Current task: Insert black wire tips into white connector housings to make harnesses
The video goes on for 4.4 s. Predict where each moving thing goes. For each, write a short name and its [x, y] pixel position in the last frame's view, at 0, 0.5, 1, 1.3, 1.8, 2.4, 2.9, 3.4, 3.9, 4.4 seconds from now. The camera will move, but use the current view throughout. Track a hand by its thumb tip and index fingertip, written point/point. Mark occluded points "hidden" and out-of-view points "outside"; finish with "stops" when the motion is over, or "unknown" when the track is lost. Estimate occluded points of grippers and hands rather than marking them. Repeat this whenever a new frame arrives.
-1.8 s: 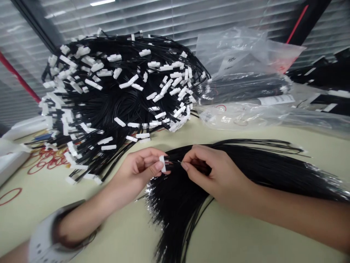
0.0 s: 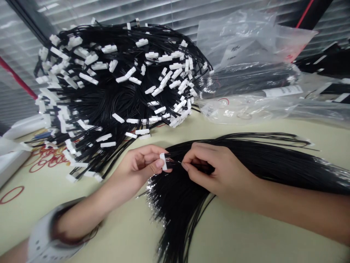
white connector housing with black wires: [164, 161] [163, 163] [162, 165] [166, 167] [165, 169] [168, 168] [168, 168] [168, 167] [172, 171] [168, 164]
left hand: [168, 161]/[170, 157] [168, 159]/[170, 157] [168, 163]/[172, 164] [166, 167]/[173, 167] [170, 167]/[174, 169] [173, 166]/[176, 166] [174, 165]/[176, 166] [173, 167]/[175, 166] [176, 171]/[178, 169] [173, 162]/[174, 159]
right hand: [188, 166]/[189, 171] [190, 167]/[189, 172] [189, 163]/[186, 168] [187, 168]/[184, 172] [186, 169]/[184, 173] [185, 165]/[184, 170] [186, 165]/[184, 170] [186, 166]/[186, 171] [185, 169]/[184, 174] [188, 162]/[182, 165]

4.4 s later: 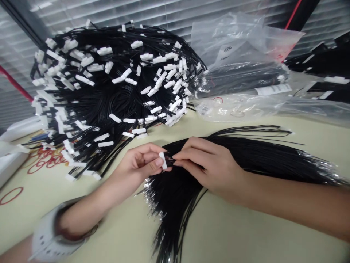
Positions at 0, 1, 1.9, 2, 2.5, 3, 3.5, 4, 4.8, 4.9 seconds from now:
white connector housing with black wires: [163, 161] [169, 169] [228, 85] [263, 65] hidden hidden [162, 156] [157, 156] stops
bundle of black metal-tipped wires: [238, 152] [238, 152] [238, 152] [238, 152] [238, 152] [238, 152] [238, 152] [223, 157] stops
left hand: [167, 158]/[169, 156] [171, 172]/[175, 170] [246, 189]/[213, 105] unknown
right hand: [181, 158]/[175, 161] [178, 167]/[176, 162] [221, 100]/[208, 107] [250, 82]/[222, 94] unknown

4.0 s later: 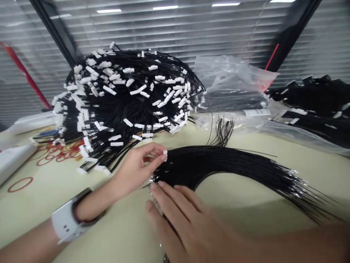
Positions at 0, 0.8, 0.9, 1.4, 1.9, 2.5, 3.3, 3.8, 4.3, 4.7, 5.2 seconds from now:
bundle of black metal-tipped wires: [216, 159] [218, 160] [218, 160] [224, 157] stops
left hand: [166, 155]/[168, 154] [166, 156]/[167, 156] [165, 156]/[166, 156] [165, 157]/[167, 154] [164, 155]/[166, 154] [164, 155]/[165, 145] [163, 158]/[167, 152] [164, 158]/[168, 154] [165, 158]/[170, 154] stops
right hand: [162, 242]/[150, 205] [158, 219]/[154, 183] [162, 214]/[156, 182] [184, 205]/[171, 182] [191, 149]/[179, 163] [188, 177]/[180, 181] [185, 161]/[184, 167] [183, 160]/[181, 165] [183, 160]/[183, 165] stops

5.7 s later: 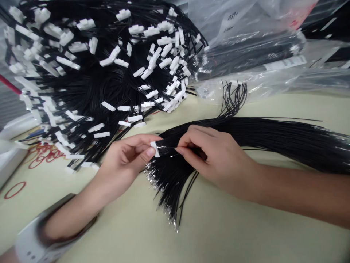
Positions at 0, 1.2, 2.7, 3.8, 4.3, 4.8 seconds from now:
white connector housing with black wires: [155, 149] [158, 159] [160, 157] [165, 163] [165, 160] [164, 159]
few black metal-tipped wires: [174, 148] [172, 152] [175, 155] stops
left hand: [157, 150]/[162, 141] [160, 158]/[167, 150] [162, 156]/[169, 146] [163, 163]/[174, 151] [167, 158]/[174, 150] [167, 157]/[174, 151]
right hand: [182, 148]/[184, 152] [180, 151]/[181, 156] [182, 156]/[187, 164] [179, 156]/[182, 162] [181, 157]/[187, 161] [183, 158]/[187, 163]

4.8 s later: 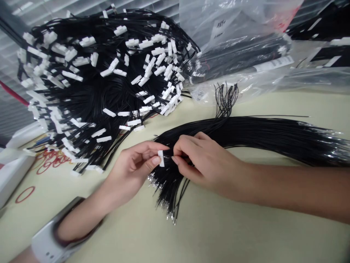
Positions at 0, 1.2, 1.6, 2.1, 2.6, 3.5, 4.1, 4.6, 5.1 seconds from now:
white connector housing with black wires: [161, 159] [158, 152] [159, 157] [157, 152] [154, 149] [156, 154] [156, 155] stops
few black metal-tipped wires: hidden hidden hidden hidden [174, 172] [173, 149] [173, 151] [172, 154] [173, 154]
left hand: [163, 157]/[170, 151] [159, 155]/[166, 145] [158, 160]/[166, 148] [157, 156]/[163, 152] [157, 151]/[160, 150] [159, 156]/[161, 153] [160, 156]/[163, 157] [161, 155]/[163, 157] [163, 159]/[165, 157]
right hand: [178, 157]/[183, 162] [185, 165]/[179, 170] [197, 171]/[186, 172] [199, 174]/[184, 178] [177, 172]/[180, 177] [179, 147]/[185, 152] [180, 149]/[185, 155] [178, 152]/[184, 158] [182, 152]/[186, 158]

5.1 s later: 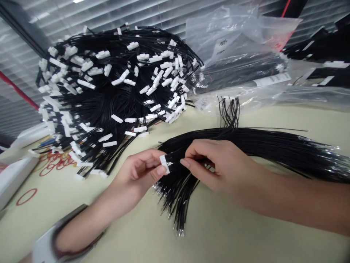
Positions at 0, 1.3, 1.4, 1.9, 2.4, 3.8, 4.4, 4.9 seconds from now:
white connector housing with black wires: [165, 164] [168, 168] [169, 169] [170, 168] [167, 168] [162, 155] stops
few black metal-tipped wires: [180, 161] [182, 171] [182, 172] [182, 171] [181, 170] hidden hidden hidden
few black metal-tipped wires: hidden hidden hidden hidden hidden [182, 177] [178, 178] [179, 156]
left hand: [170, 166]/[172, 164] [171, 171]/[175, 165] [173, 172]/[178, 167] [175, 168]/[180, 165] [173, 169]/[176, 168] [164, 156]/[168, 151] [162, 155]/[166, 152] [162, 159]/[164, 152]
right hand: [189, 160]/[193, 166] [186, 166]/[189, 169] [186, 166]/[187, 169] [187, 166]/[187, 169] [187, 166]/[186, 171] [188, 174]/[186, 180] [184, 175]/[182, 178] [186, 158]/[182, 162]

